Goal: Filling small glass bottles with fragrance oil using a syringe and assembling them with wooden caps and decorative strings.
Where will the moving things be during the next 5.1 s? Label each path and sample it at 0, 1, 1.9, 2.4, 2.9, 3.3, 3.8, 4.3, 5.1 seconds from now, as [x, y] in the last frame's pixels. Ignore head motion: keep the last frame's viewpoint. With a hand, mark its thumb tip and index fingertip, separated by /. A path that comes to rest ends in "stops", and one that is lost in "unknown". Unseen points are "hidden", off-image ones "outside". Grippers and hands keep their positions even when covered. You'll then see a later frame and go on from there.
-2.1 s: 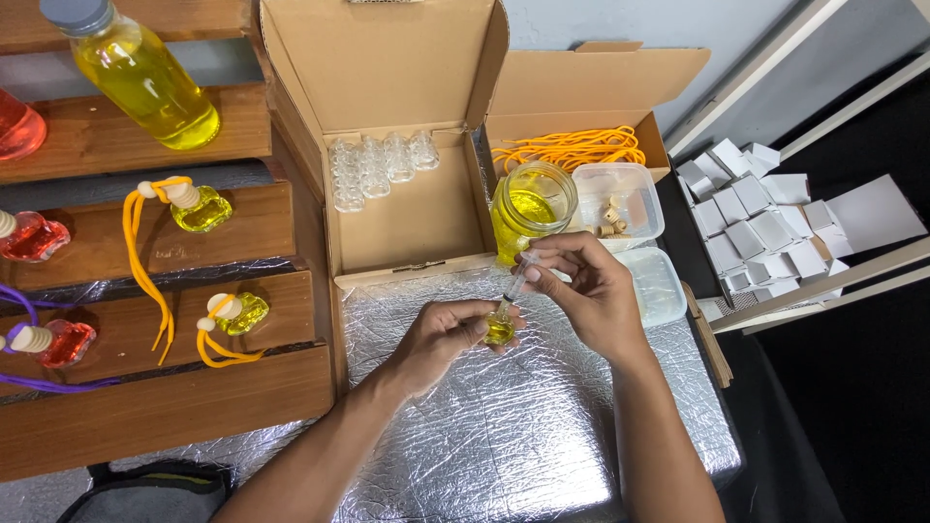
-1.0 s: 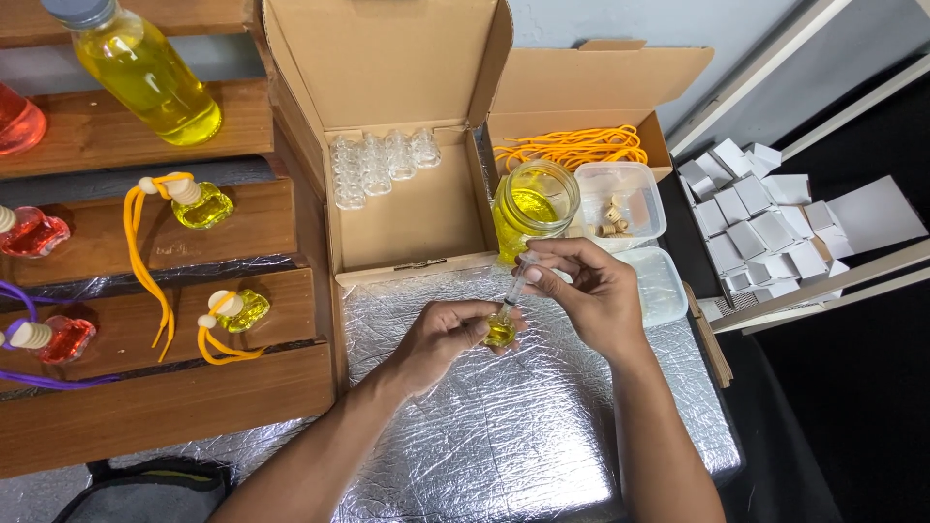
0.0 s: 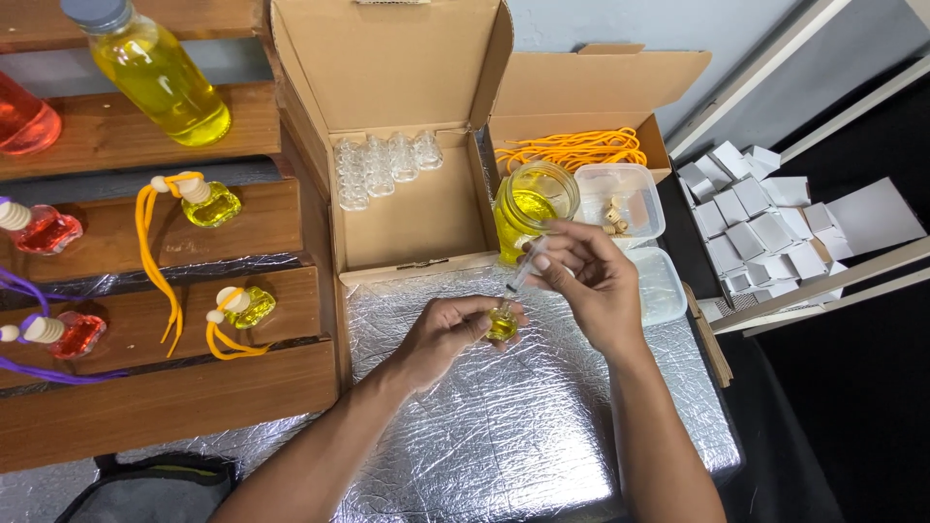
clear plastic syringe: [525, 267] [540, 223] [519, 249] [521, 250] [521, 248] [523, 244] [522, 243] [523, 238] [542, 226]
left hand: [498, 320]/[521, 303] [484, 332]/[510, 311] [488, 338]/[510, 318] [486, 337]/[510, 319] [488, 338]/[509, 318] [488, 337]/[511, 317] [486, 337]/[510, 317] [487, 337]/[508, 317] [487, 330]/[510, 314]
right hand: [537, 260]/[546, 220] [551, 230]/[560, 218] [547, 225]/[555, 227] [542, 226]/[547, 223] [537, 226]/[541, 228] [531, 225]/[530, 219] [528, 226]/[527, 211] [535, 222]/[533, 216] [566, 200]/[572, 208]

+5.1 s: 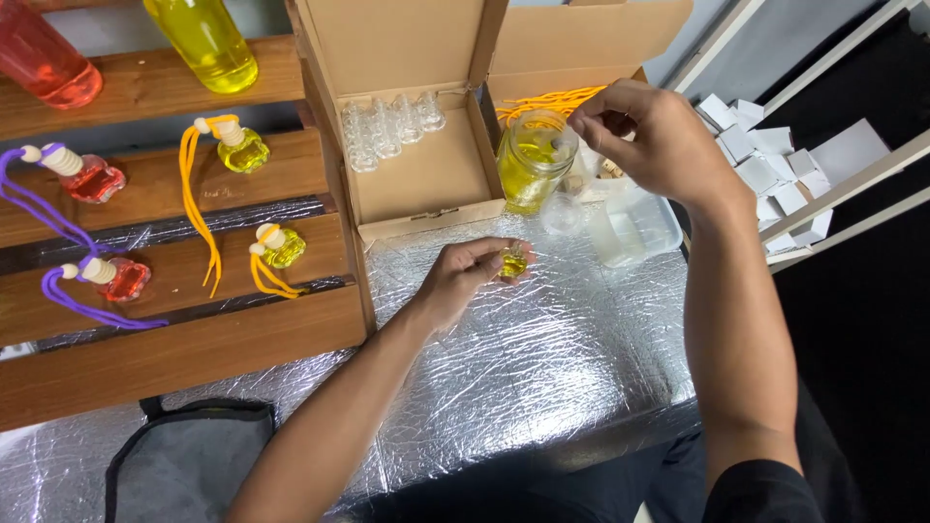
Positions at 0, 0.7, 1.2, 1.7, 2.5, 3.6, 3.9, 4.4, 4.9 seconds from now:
clear plastic syringe: [554, 154] [560, 135] [558, 133] [568, 122] [567, 140] [548, 193] [546, 197] [532, 193] [530, 193]
small uncapped glass bottle with yellow oil: [511, 263] [505, 231] [506, 234] [508, 238] [505, 243] [517, 245] [518, 248] [516, 245] [514, 241]
left hand: [506, 261]/[526, 246] [500, 229]/[518, 212] [500, 235]/[517, 216] [501, 238]/[519, 221] [497, 239]/[516, 221] [515, 238]/[532, 227] [520, 242]/[534, 232] [518, 238]/[532, 227] [513, 238]/[529, 222]
right hand: [575, 125]/[580, 135] [583, 124]/[582, 124] [580, 140]/[571, 132] [591, 134]/[587, 123] [625, 141]/[626, 125] [572, 156]/[573, 146] [564, 161]/[566, 152] [542, 186]/[543, 146] [536, 195]/[544, 139]

